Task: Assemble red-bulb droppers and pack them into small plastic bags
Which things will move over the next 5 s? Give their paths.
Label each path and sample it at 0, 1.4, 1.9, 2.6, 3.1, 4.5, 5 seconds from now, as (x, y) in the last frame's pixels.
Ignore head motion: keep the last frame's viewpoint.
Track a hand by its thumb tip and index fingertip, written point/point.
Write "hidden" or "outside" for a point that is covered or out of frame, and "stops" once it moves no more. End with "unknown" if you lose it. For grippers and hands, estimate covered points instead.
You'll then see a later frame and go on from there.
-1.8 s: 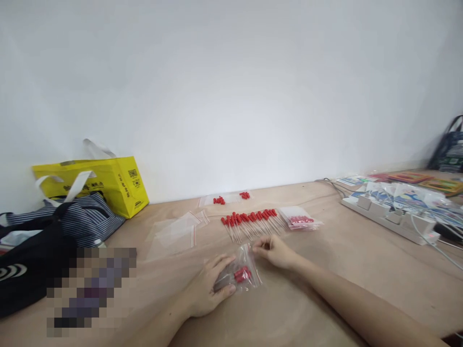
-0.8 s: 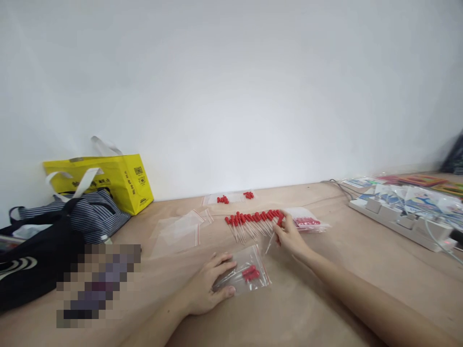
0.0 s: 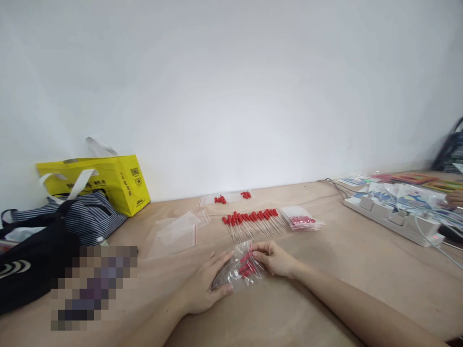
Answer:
red-bulb dropper: hidden (269, 232) (254, 247) (237, 266) (237, 266) hidden hidden
red-bulb dropper: hidden hidden hidden hidden hidden (258, 244) (242, 257)
left hand: (231, 288)/(233, 253) (232, 288)/(237, 265) (234, 289)/(237, 256) (233, 289)/(236, 257) (233, 290)/(236, 259) (232, 289)/(236, 256) (231, 289)/(234, 253)
right hand: (249, 253)/(247, 259) (269, 223)/(273, 209) (258, 241)/(262, 241) (255, 247)/(255, 254) (254, 226)/(253, 222) (261, 237)/(266, 235) (250, 250)/(250, 253)

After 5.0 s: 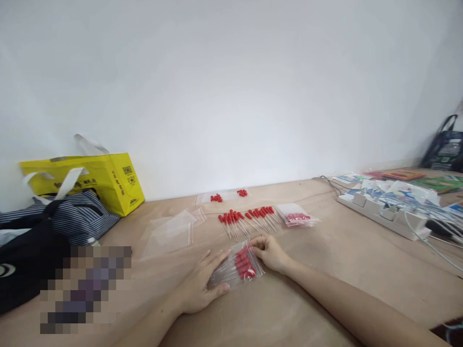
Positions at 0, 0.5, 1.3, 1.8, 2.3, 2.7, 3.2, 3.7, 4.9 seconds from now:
small clear zip bag: (237, 265) (234, 265) (215, 250) (214, 249) (214, 251) (215, 251) (218, 247) (217, 248) (208, 249)
left hand: (227, 287)/(230, 252) (220, 280)/(228, 250) (203, 280)/(209, 273) (199, 274)/(206, 274) (201, 273)/(207, 274) (205, 271)/(212, 271) (214, 266)/(220, 267) (214, 269)/(222, 267) (199, 269)/(208, 266)
right hand: (246, 248)/(246, 251) (247, 250)/(242, 244) (237, 260)/(239, 261) (235, 257)/(240, 260) (232, 260)/(235, 262) (229, 262)/(232, 264) (226, 262)/(230, 264) (225, 266)/(227, 267) (231, 266)/(224, 266)

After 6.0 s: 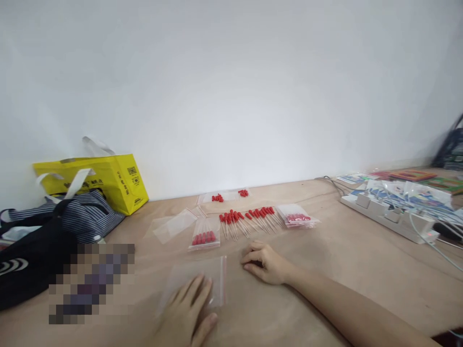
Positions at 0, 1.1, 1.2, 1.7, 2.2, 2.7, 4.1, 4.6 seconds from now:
small clear zip bag: (194, 284) (215, 269) (215, 270) (225, 265) (227, 264) (227, 263) (229, 269) (230, 269)
red-bulb dropper: hidden hidden hidden hidden hidden (257, 226) (230, 273) (230, 273)
left hand: (210, 313)/(211, 281) (238, 286)/(237, 250) (238, 286)/(236, 250) (220, 280)/(226, 254) (223, 281)/(228, 255) (222, 279)/(227, 255) (219, 290)/(225, 264) (218, 292)/(225, 265)
right hand: (247, 269)/(242, 269) (248, 283)/(240, 283) (249, 296)/(236, 284) (251, 293)/(238, 278) (240, 222)/(241, 213) (257, 218)/(259, 205) (243, 224)/(242, 224) (231, 211)/(232, 211)

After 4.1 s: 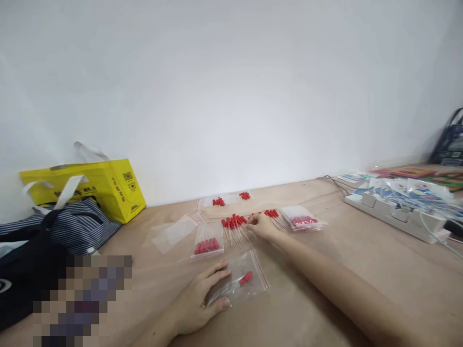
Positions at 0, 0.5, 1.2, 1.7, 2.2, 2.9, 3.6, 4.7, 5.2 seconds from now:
red-bulb dropper: hidden hidden (273, 243) (243, 270) (237, 276) (237, 276) (237, 276) hidden hidden
red-bulb dropper: hidden hidden hidden hidden hidden hidden (264, 246) (235, 271) (235, 271)
left hand: (226, 303)/(231, 273) (226, 305)/(231, 274) (228, 300)/(232, 269) (227, 298)/(230, 264) stops
right hand: (247, 228)/(246, 228) (234, 215)/(235, 215) (282, 224)/(284, 230) (249, 258)/(252, 259) (260, 244)/(261, 246) (236, 230)/(235, 221) (267, 236)/(270, 235) (232, 234)/(231, 229) (249, 222)/(250, 208)

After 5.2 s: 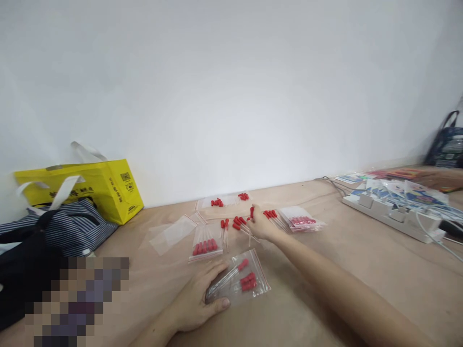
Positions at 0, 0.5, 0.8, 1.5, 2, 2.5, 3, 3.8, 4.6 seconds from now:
red-bulb dropper: (251, 226) (266, 245) (245, 263) (235, 270) hidden hidden hidden hidden hidden
red-bulb dropper: hidden hidden hidden hidden (236, 233) (231, 228) (272, 241) (245, 260) (232, 267)
right hand: (247, 223)/(249, 209) (268, 236)/(273, 235) (252, 259)/(256, 258) (250, 269)/(251, 269) (236, 231)/(234, 231) (230, 219)/(230, 216) (274, 236)/(281, 229) (252, 256)/(255, 252) (242, 256)/(245, 249)

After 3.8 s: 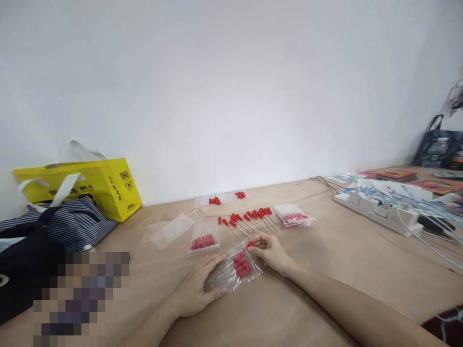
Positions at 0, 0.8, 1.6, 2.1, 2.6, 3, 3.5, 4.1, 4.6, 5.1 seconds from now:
small clear zip bag: (234, 268) (234, 269) (235, 263) (234, 258) (234, 257) stops
red-bulb dropper: (241, 253) (229, 259) hidden hidden hidden hidden hidden hidden hidden hidden
left hand: (223, 290)/(226, 256) (222, 290)/(225, 257) (226, 275)/(230, 259) (234, 299)/(233, 282) (223, 280)/(233, 273) (226, 275)/(230, 279) (228, 268)/(234, 269) (232, 272)/(239, 271) (226, 270)/(234, 269) (227, 273)/(233, 274)
right hand: (247, 249)/(250, 246) (238, 250)/(241, 244) (263, 275)/(250, 269) (255, 263)/(257, 267) (255, 261)/(256, 265) (258, 264)/(261, 269) (252, 262)/(253, 268) (245, 269)/(246, 273) (245, 266)/(245, 269) (250, 265)/(250, 270)

